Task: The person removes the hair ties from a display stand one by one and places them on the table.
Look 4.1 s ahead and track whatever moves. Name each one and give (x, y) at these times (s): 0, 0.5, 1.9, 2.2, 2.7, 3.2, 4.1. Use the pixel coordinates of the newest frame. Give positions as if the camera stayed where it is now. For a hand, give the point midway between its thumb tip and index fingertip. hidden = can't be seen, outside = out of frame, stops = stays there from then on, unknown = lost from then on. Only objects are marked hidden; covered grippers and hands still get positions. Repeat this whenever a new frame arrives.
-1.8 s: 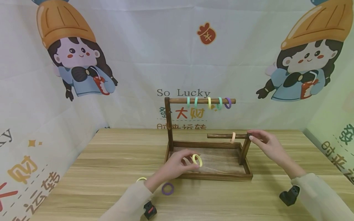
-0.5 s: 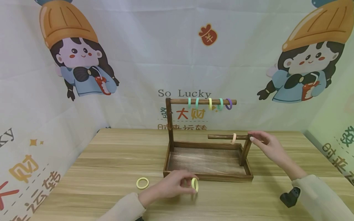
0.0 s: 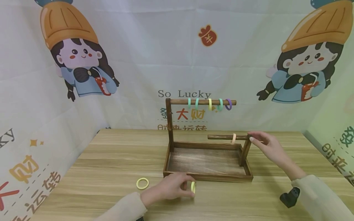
left hand: (190, 183) (188, 185) (200, 166) (200, 157) (197, 143) (200, 136) (211, 132)

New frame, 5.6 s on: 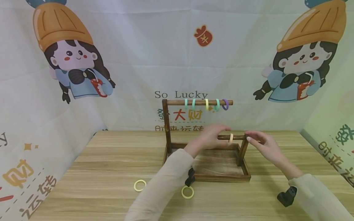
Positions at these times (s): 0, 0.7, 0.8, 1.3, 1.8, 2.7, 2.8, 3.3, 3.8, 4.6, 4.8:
peach hair tie: (231, 139) (231, 138) (231, 138) (231, 138) (230, 138) (222, 137) (221, 137) (217, 136) (213, 136) (209, 136) (208, 137)
left hand: (223, 134) (225, 137) (225, 137) (225, 138) (224, 138) (218, 136) (217, 135) (213, 134) (210, 135) (205, 135) (204, 135)

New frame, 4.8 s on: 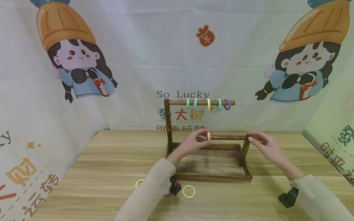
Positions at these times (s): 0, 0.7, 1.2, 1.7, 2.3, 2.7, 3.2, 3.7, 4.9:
peach hair tie: (209, 137) (202, 138) (197, 140) (195, 143) (196, 146) (200, 153) (206, 166) (212, 178) (213, 191)
left hand: (206, 135) (199, 136) (195, 138) (193, 141) (195, 145) (199, 152) (205, 164) (210, 175) (209, 187)

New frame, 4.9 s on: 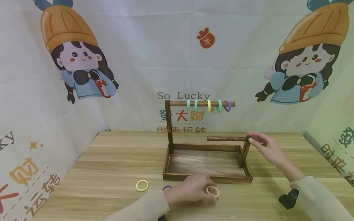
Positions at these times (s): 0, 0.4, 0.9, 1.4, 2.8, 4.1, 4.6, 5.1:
left hand: (210, 188) (210, 189) (208, 190) (207, 190) (178, 155) (169, 160) unknown

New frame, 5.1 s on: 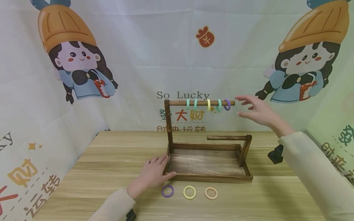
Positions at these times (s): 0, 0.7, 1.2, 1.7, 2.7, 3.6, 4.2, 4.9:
purple hair tie: (227, 105) (227, 105) (227, 105) (228, 104) (235, 104) (242, 106) (245, 109) (246, 118)
right hand: (227, 106) (219, 105) (217, 106) (217, 106) (223, 104) (231, 106) (234, 109) (234, 118)

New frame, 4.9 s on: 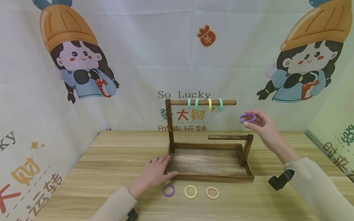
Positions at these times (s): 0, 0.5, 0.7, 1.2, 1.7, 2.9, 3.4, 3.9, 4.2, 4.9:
purple hair tie: (247, 118) (247, 127) (247, 130) (243, 139) (239, 152) (234, 178) (234, 187) (233, 189) (234, 191) (236, 192)
right hand: (236, 118) (235, 126) (234, 129) (231, 137) (228, 150) (225, 173) (225, 181) (224, 185) stops

